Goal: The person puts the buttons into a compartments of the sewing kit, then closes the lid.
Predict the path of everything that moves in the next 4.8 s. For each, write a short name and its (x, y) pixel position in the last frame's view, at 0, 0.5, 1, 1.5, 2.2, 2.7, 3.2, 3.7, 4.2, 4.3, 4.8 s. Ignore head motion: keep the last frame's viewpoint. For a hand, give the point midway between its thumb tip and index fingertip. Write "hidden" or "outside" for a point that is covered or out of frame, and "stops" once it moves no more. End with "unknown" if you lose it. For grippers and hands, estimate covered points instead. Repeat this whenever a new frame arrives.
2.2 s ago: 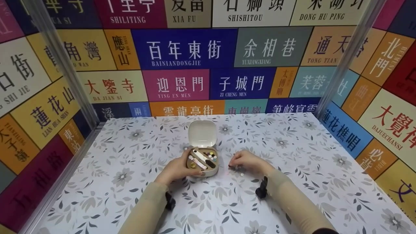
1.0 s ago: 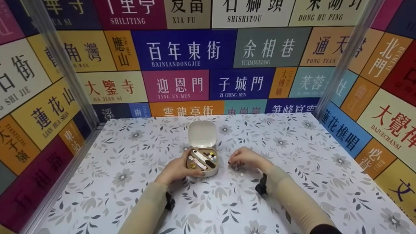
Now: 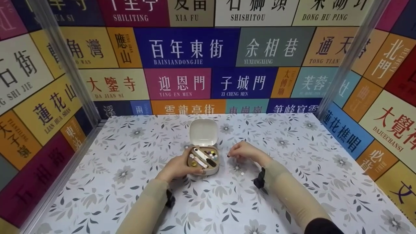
dark button: (228, 156) (226, 153) (223, 152) (221, 150) (218, 149) (215, 147) (213, 147) (212, 148) (210, 148) stops
right hand: (234, 152) (230, 150) (229, 148) (226, 146) (223, 144) (220, 144) (218, 144) (217, 144) (215, 145) stops

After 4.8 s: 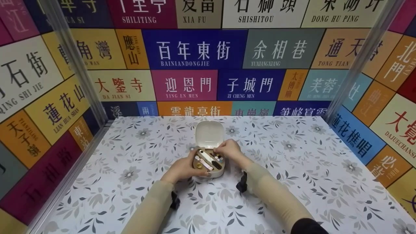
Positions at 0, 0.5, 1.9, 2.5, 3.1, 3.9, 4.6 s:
right hand: (220, 149) (219, 148) (219, 149) (222, 148) (231, 147) (237, 157) (247, 165)

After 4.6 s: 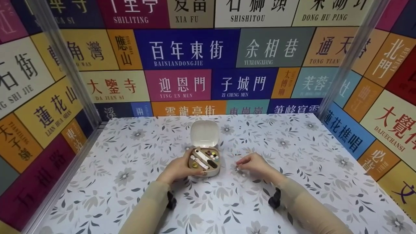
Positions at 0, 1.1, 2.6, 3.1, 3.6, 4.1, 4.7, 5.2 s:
white button: (243, 175) (243, 175) (245, 176) (245, 172) (244, 171) (244, 170) (243, 168) (240, 164)
right hand: (242, 163) (248, 171) (250, 171) (250, 168) (250, 168) (250, 166) (249, 165) (246, 160)

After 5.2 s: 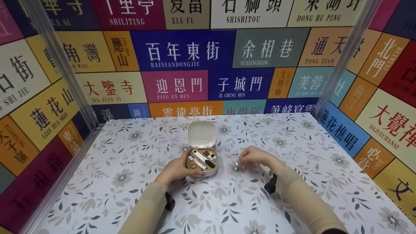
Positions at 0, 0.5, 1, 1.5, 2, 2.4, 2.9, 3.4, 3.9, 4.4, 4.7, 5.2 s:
white button: (237, 164) (235, 161) (230, 158) (228, 156) (225, 153) (222, 151) (217, 150) (213, 149) (210, 150) stops
right hand: (243, 160) (240, 158) (236, 155) (233, 153) (230, 150) (227, 148) (222, 147) (218, 147) stops

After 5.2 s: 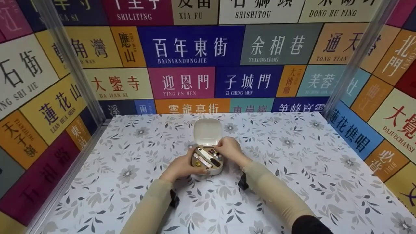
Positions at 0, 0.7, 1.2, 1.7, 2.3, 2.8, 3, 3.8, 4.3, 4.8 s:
right hand: (222, 146) (222, 146) (233, 145) (239, 151) (237, 162) (236, 168) stops

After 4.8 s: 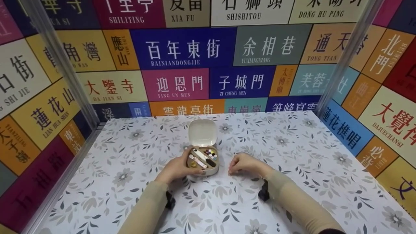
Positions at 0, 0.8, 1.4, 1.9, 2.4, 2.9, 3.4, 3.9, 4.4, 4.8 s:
pink button: (229, 172) (229, 167) (229, 167) (229, 167) (229, 163) (229, 158) (227, 152) (221, 148) (213, 145) (209, 146)
right hand: (233, 168) (235, 164) (234, 164) (234, 163) (234, 160) (233, 156) (230, 149) (225, 145) (218, 144) (214, 145)

